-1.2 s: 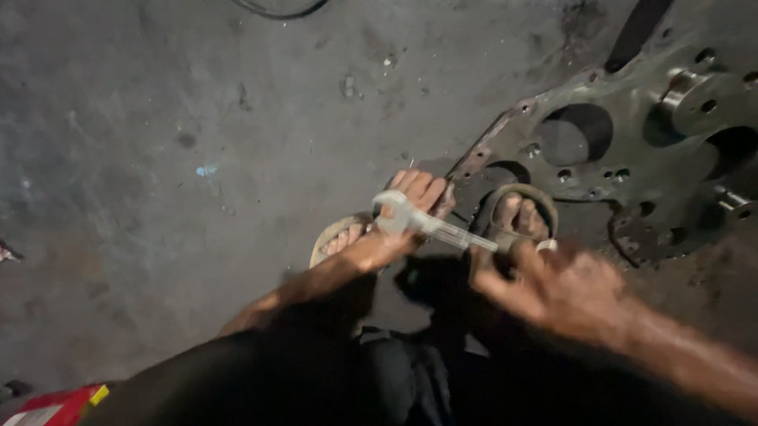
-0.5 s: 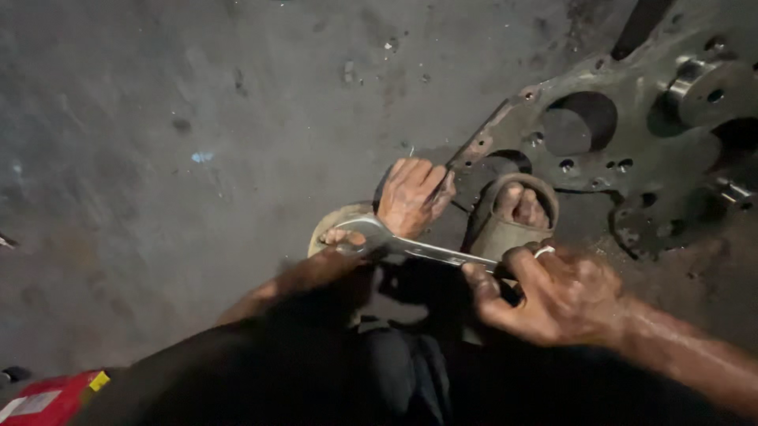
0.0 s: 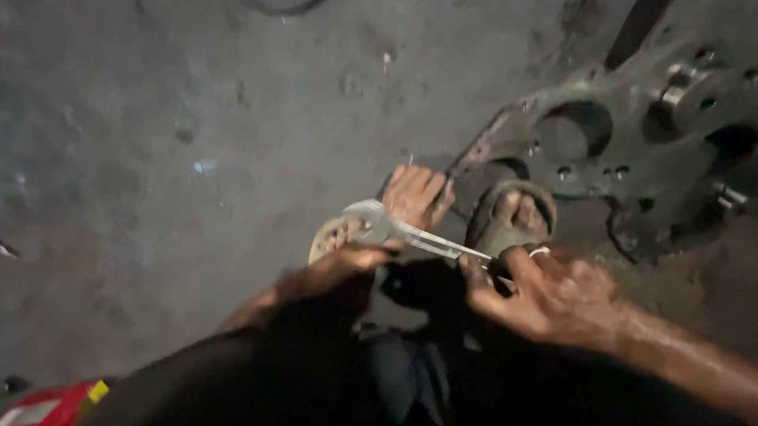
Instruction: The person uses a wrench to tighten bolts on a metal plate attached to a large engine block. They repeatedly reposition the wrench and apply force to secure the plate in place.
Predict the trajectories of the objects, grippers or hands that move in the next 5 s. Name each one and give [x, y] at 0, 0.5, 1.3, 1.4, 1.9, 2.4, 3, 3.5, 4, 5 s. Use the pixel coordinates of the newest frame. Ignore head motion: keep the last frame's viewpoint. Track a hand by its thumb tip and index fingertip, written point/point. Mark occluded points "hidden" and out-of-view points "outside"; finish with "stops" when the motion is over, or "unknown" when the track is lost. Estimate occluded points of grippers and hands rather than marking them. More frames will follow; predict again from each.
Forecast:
silver open-end wrench: [435, 244] [449, 227] [452, 223] [441, 240] [450, 220] [451, 218] [450, 218] [428, 256] [425, 254] [439, 226]
right hand: [504, 279]/[466, 268] [526, 272]/[474, 262] [519, 282]/[473, 273] [511, 273]/[471, 266] [520, 268]/[474, 252] [504, 281]/[475, 272] [522, 268]/[474, 260] [507, 270]/[470, 259] [491, 282]/[464, 272] [500, 268]/[474, 257]

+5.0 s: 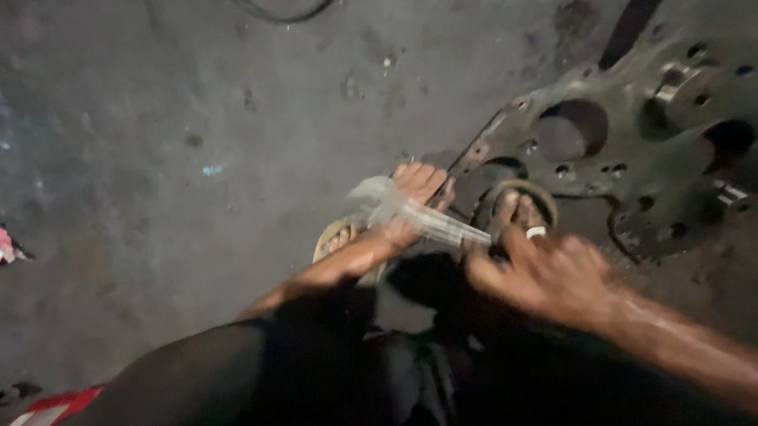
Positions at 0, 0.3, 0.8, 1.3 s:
silver open-end wrench: [441, 226] [441, 219] [417, 261] [451, 210]
left hand: [454, 191]/[444, 190] [449, 192]/[440, 188] [448, 189]/[437, 192] [437, 185]/[446, 180]
right hand: [502, 267]/[476, 257] [493, 269]/[488, 251] [498, 282]/[478, 275] [516, 259]/[482, 231]

